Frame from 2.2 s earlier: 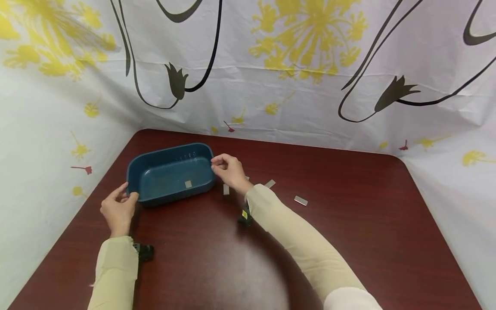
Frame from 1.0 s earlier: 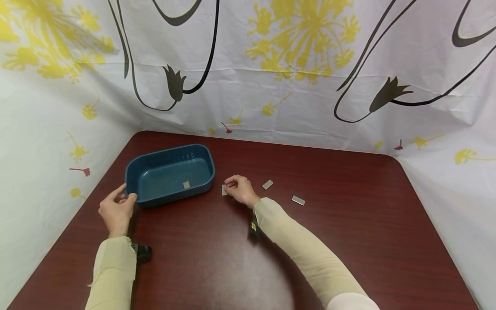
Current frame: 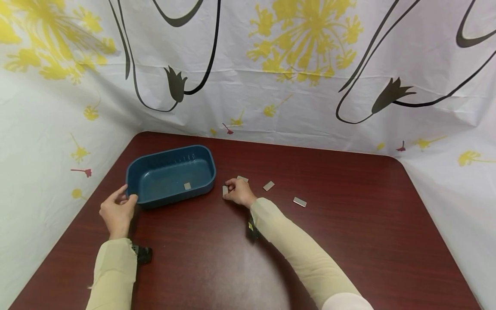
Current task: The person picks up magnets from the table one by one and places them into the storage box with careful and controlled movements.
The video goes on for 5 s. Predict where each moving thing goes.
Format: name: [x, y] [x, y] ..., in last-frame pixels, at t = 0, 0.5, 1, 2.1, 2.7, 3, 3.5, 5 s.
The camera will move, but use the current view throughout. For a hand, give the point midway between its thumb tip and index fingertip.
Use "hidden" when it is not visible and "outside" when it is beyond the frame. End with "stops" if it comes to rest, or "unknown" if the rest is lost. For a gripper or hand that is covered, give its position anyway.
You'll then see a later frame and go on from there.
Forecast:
small silver rectangular magnet: [226, 190] [226, 191] [226, 191] [227, 193] [227, 193] [227, 190] [226, 187] [214, 176]
right hand: [227, 189] [229, 191] [229, 192] [232, 192] [230, 190] [231, 187] [231, 185] [217, 174]

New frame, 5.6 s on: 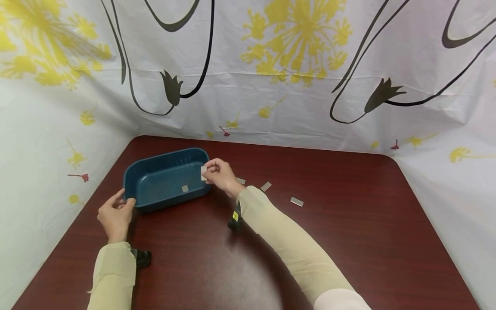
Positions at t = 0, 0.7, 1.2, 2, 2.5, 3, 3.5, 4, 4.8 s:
small silver rectangular magnet: [204, 173] [201, 170] [198, 169] [190, 167] [190, 169] [192, 167] [193, 164] [193, 164] hidden
right hand: [208, 170] [205, 167] [204, 166] [196, 166] [195, 168] [197, 167] [198, 165] stops

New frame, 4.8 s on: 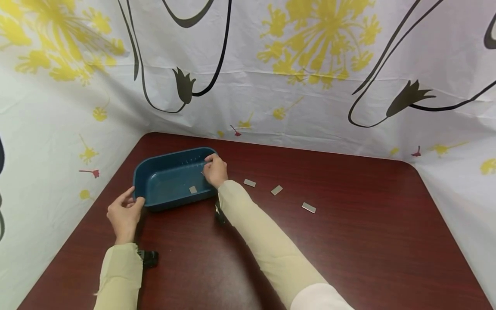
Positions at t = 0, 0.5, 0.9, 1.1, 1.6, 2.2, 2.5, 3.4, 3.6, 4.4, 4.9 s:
right hand: [209, 163] [207, 165] [211, 168] [211, 170] [212, 179] [225, 189] [229, 196] [267, 201] [274, 201] [310, 198] [318, 203]

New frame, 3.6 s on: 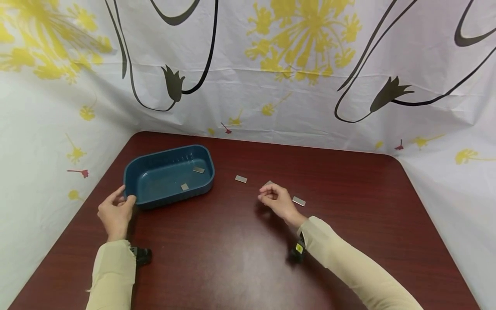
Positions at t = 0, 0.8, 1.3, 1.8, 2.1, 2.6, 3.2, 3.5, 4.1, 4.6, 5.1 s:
right hand: [264, 195] [299, 192] [307, 197] [307, 200] stops

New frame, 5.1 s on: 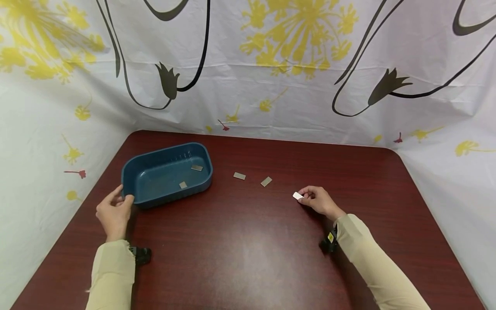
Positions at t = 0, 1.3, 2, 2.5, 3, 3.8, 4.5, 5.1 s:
small silver rectangular magnet: [298, 196] [301, 193] [298, 188] [287, 183] [273, 182] [243, 181] [218, 180] [201, 178]
right hand: [304, 198] [307, 194] [305, 188] [294, 184] [280, 184] [248, 182] [224, 181] [206, 179]

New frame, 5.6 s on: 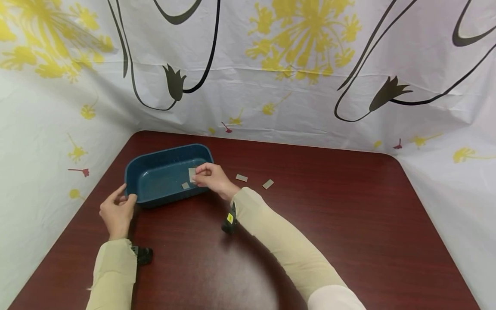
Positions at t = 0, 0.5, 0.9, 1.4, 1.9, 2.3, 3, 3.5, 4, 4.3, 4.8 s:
small silver rectangular magnet: [192, 175] [178, 172] [170, 173] [162, 175] [159, 176] [160, 180] hidden hidden [177, 187] stops
right hand: [198, 175] [183, 173] [176, 174] [168, 177] [165, 178] [166, 181] [168, 181] [167, 175] [171, 173] [177, 174] [187, 178]

